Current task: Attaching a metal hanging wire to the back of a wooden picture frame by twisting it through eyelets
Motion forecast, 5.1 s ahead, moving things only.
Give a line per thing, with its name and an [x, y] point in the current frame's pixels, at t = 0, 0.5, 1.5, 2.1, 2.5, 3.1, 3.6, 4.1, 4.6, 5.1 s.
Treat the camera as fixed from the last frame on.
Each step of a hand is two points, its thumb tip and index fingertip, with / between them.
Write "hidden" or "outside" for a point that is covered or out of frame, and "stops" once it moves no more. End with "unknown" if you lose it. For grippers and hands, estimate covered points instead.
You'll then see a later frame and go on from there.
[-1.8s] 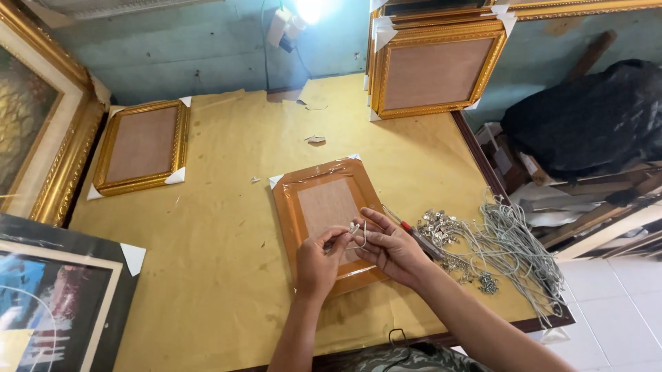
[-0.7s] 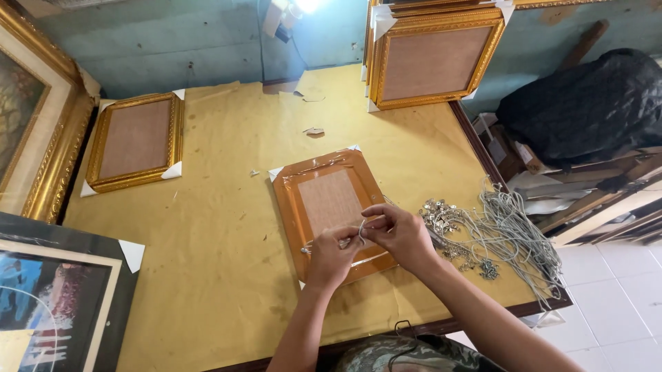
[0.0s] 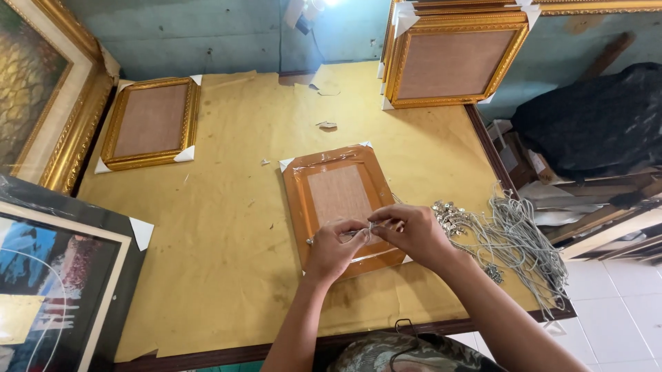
plastic-wrapped brown wooden picture frame: [340, 210] [342, 210] [304, 204] [303, 204] [303, 204] [306, 201] stops
gray hanging wire: [365, 231] [364, 223] [352, 210] [364, 213] [354, 214] [356, 197] [350, 218] [335, 224] stops
left hand: [369, 233]/[373, 230] [378, 249]/[356, 209] [319, 254]/[303, 210] [362, 258]/[355, 259] [357, 247]/[351, 231] [305, 249]/[267, 227] [300, 254]/[276, 229] [280, 246]/[278, 245] stops
right hand: [377, 231]/[371, 218] [387, 226]/[385, 219] [421, 177]/[418, 165] [367, 268]/[367, 257] [371, 237]/[369, 230] [417, 157]/[438, 146] [402, 180]/[400, 171] [350, 244]/[345, 238] stops

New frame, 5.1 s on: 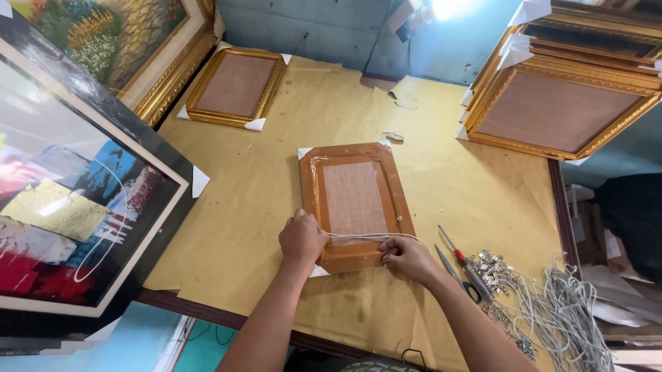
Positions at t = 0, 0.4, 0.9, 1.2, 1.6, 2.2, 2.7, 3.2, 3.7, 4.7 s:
plastic-wrapped brown wooden picture frame: [356, 204] [355, 203] [353, 203] [347, 198] [333, 192] [346, 192] [353, 200] [353, 202] [355, 203] [353, 214]
gray hanging wire: [372, 237] [362, 238] [373, 233] [373, 225] [358, 229] [372, 237] [383, 218] [407, 188] [412, 210] [380, 260]
left hand: [315, 234]/[316, 236] [311, 223]/[312, 227] [310, 226]/[310, 234] [313, 225]/[310, 218] [341, 220]/[352, 209] [368, 238]/[369, 215] [333, 216]/[339, 203] [326, 245]/[314, 208] [326, 244]/[316, 208] [370, 238]/[378, 221]
right hand: [385, 263]/[381, 253] [383, 261]/[381, 251] [432, 230]/[436, 223] [438, 220]/[447, 211] [372, 231]/[384, 218] [370, 243]/[378, 209] [419, 196]/[421, 187] [490, 152]/[486, 157] [516, 171]/[516, 173] [407, 236]/[417, 226]

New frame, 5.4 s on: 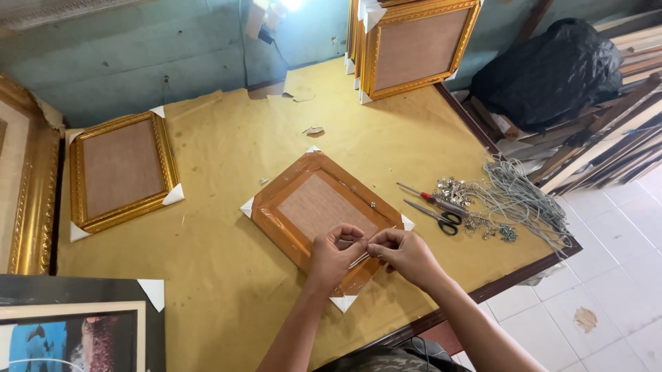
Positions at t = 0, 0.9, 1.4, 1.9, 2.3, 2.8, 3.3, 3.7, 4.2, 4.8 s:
gray hanging wire: [361, 257] [381, 244] stops
left hand: [371, 246]/[364, 238] [371, 203]/[370, 199] stops
right hand: [369, 248]/[369, 247] [378, 210]/[384, 210] [371, 212]/[383, 215] [371, 212]/[377, 209] stops

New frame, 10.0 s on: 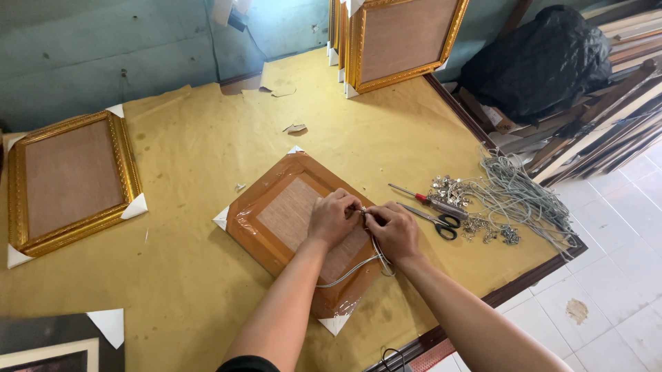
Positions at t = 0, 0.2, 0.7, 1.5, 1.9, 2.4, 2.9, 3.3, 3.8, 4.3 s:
right hand: [367, 217]/[367, 212] [366, 217]/[367, 213] [367, 217]/[372, 211] [368, 211]/[364, 204] [369, 209]/[368, 207] [369, 208]/[367, 201] [367, 209]/[369, 210] [372, 206]/[372, 205] [377, 205]/[376, 203] [371, 215]/[376, 209]

